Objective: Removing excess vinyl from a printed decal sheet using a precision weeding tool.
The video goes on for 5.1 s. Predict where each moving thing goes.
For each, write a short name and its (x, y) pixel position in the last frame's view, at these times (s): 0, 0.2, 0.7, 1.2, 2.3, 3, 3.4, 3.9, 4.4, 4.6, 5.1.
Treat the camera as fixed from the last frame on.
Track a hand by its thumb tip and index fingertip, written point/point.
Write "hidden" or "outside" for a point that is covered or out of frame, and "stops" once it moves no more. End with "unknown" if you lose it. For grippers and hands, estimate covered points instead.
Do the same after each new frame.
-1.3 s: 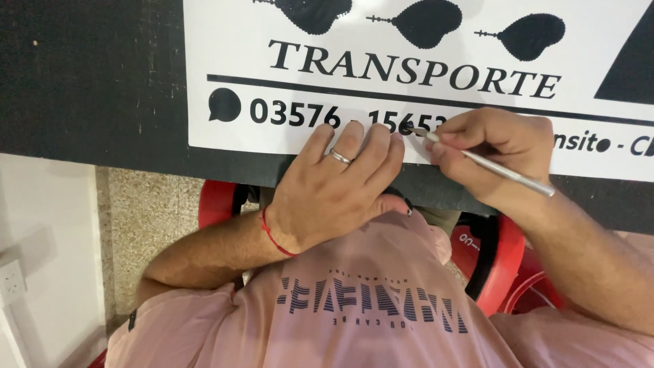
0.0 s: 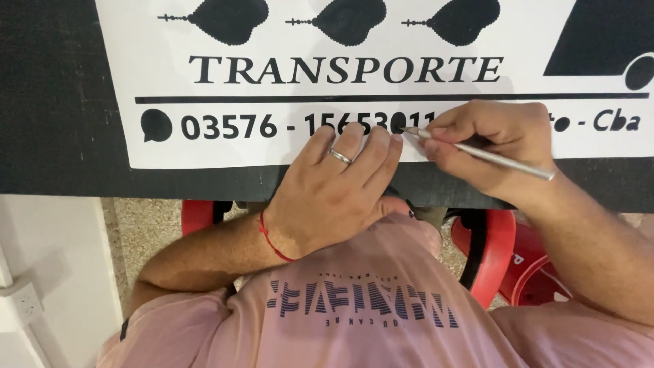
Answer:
silver precision craft knife: (480, 153) (531, 118) (544, 220) (583, 184) (561, 166) (623, 171) (619, 171) outside outside outside outside
black truck-shaped piece of excess vinyl: (603, 33) (603, 33) (603, 33) (603, 33) (603, 33) (603, 33) (603, 33) (603, 33) (603, 33) (603, 33) (648, 43)
left hand: (418, 210)/(395, 137) (416, 210)/(393, 140) (462, 221)/(461, 189) (479, 183)/(473, 184) (511, 198)/(481, 164) (535, 214)/(537, 159) (541, 218)/(542, 156) (581, 199)/(587, 178) outside/(622, 271) (611, 122)/(625, 108) (631, 65)/outside
right hand: (426, 144)/(442, 148) (480, 105)/(501, 118) (485, 211)/(507, 220) (526, 165)/(540, 165) (509, 149)/(527, 154) (569, 143)/(588, 154) (564, 143)/(586, 156) (590, 205)/(621, 221) outside outside outside

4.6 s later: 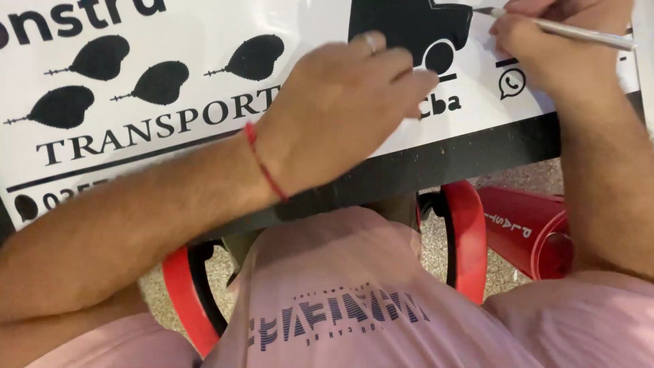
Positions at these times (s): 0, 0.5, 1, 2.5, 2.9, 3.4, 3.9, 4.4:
silver precision craft knife: (557, 28) (540, 41) (551, 36) (598, 27) (511, 53) (499, 33) (467, 32) (482, 33)
black truck-shaped piece of excess vinyl: (407, 22) (454, 26) (428, 42) (262, 22) (291, 109) (308, 163) stops
left hand: (414, 108)/(413, 95) (448, 49)/(450, 12) (435, 34)/(431, 34) outside (409, 173)/(437, 128) (390, 181)/(404, 153) (389, 184)/(403, 154) (392, 183)/(407, 149)
right hand: (501, 22)/(518, 20) (480, 29)/(499, 32) (491, 26)/(497, 39) outside/(519, 3) (503, 73)/(489, 53) (479, 59)/(474, 10) (445, 65)/(441, 11) (457, 63)/(459, 4)

